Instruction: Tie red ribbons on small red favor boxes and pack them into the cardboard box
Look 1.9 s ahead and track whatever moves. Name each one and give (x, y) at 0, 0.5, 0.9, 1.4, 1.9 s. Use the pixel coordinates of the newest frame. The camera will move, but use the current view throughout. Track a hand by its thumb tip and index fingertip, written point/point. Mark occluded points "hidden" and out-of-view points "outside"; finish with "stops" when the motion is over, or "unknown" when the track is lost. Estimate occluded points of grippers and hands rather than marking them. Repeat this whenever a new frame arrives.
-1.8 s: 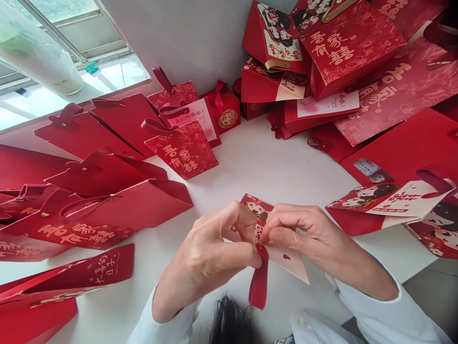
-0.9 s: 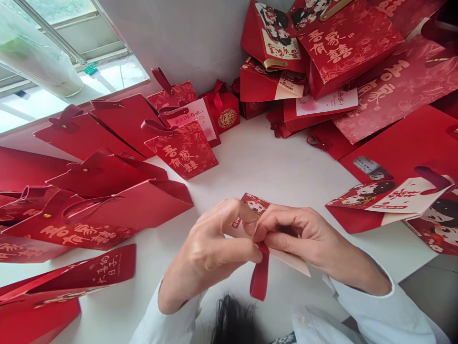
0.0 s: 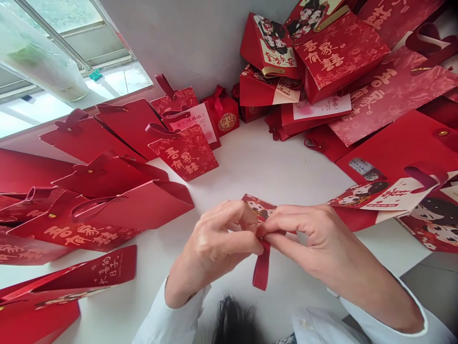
small red and cream favor box with red ribbon: (263, 220) (271, 226) (268, 230) (263, 250) (258, 266)
left hand: (264, 238)/(260, 257) (265, 232)/(269, 226) (260, 228)/(266, 220) (262, 229)/(267, 239) (277, 245)/(269, 241)
right hand: (270, 232)/(253, 247) (284, 250)/(273, 214) (282, 235)/(275, 206) (277, 234)/(270, 198) (269, 240)/(266, 194)

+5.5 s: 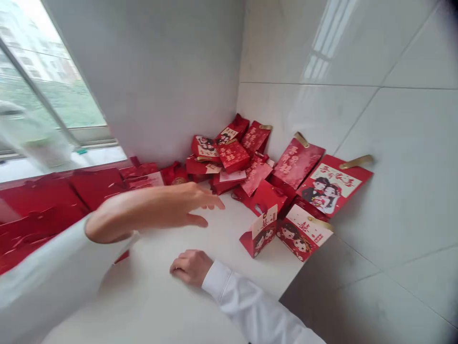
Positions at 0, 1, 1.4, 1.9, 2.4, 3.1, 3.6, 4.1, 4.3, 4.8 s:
small red and cream favor box with red ribbon: (261, 234) (231, 236) (174, 240) (162, 240) (169, 230) (165, 222) (179, 237) (170, 217) stops
left hand: (204, 218)/(218, 204) (183, 253)/(189, 241) (155, 229)/(156, 215) (153, 235)/(149, 238) (165, 235)/(173, 240) (164, 231)/(171, 225) (177, 233)/(176, 237) (171, 237)/(172, 245) (173, 238)/(173, 245) (173, 235)/(172, 240)
right hand: (174, 273)/(173, 274) (235, 248)/(240, 244) (181, 245)/(182, 242) (169, 229)/(193, 223) (177, 231)/(173, 230) (176, 231)/(159, 234) (173, 213)/(174, 220) (174, 232)/(177, 233) (174, 234)/(177, 234) (176, 232)/(173, 234)

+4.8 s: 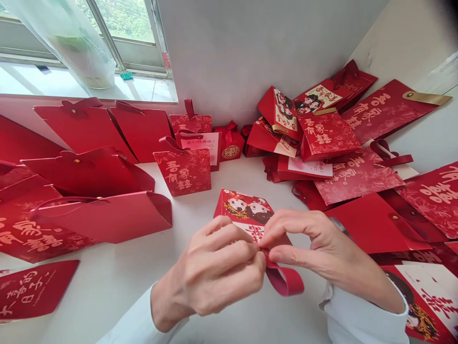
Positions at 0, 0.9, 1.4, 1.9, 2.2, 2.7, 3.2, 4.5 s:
small red and cream favor box with red ribbon: (245, 218) (259, 256) (253, 259) (241, 254) (240, 256) (247, 252) (234, 255) (238, 274)
left hand: (259, 257)/(262, 271) (248, 237)/(255, 243) (245, 239)/(250, 243) (239, 230)/(244, 232) (240, 231)/(241, 235) (241, 244)/(248, 247) (234, 266)/(243, 274) (237, 267)/(250, 243)
right hand: (265, 254)/(260, 255) (256, 237)/(267, 248) (252, 229)/(261, 246) (261, 215)/(264, 238) (249, 236)/(248, 226) (258, 246)/(255, 258) (260, 268)/(256, 294) (249, 270)/(246, 286)

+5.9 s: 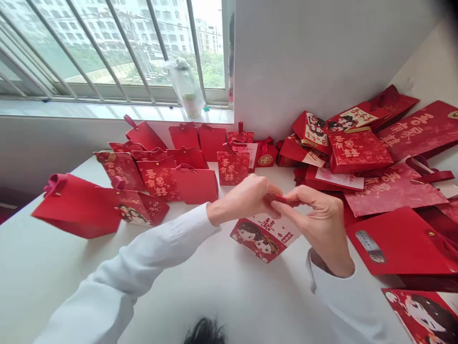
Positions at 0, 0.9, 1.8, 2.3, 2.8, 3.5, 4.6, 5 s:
red and cream favor box with gold ribbon: (424, 319) (424, 319) (424, 319) (424, 319) (424, 319) (452, 329) (241, 222) (242, 219)

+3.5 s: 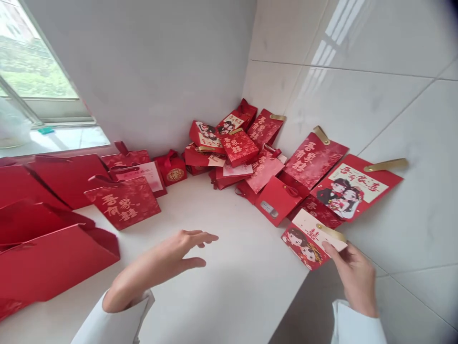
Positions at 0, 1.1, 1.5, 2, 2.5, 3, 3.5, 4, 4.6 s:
red and cream favor box with gold ribbon: (311, 241) (164, 273) (163, 271) (168, 270) (174, 269) (175, 273) (177, 272) (178, 269) (176, 266)
left hand: (204, 259)/(217, 239) (140, 266)/(145, 266) (143, 266)/(147, 255) (146, 262)/(140, 271) (141, 268)/(147, 282) (142, 275)/(128, 297) (133, 277)/(118, 293) (133, 280)/(115, 291) (142, 263)/(129, 282)
right hand: (326, 244)/(328, 236) (162, 252)/(154, 250) (151, 243)/(132, 238) (145, 251)/(138, 250) (164, 273)/(160, 257) (160, 266)/(148, 276) (160, 267)/(145, 277) (153, 264)/(147, 273) (154, 263)/(147, 271)

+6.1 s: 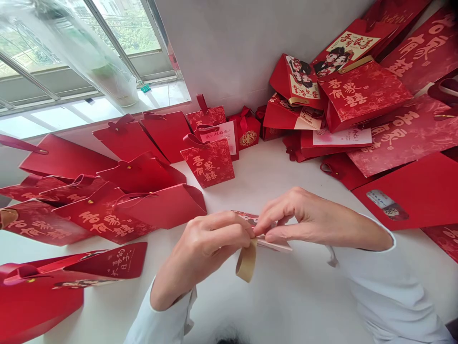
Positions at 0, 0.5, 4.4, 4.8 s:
left hand: (247, 233)/(248, 255) (230, 237)/(247, 235) unknown
right hand: (266, 241)/(252, 243) (260, 229)/(268, 250) unknown

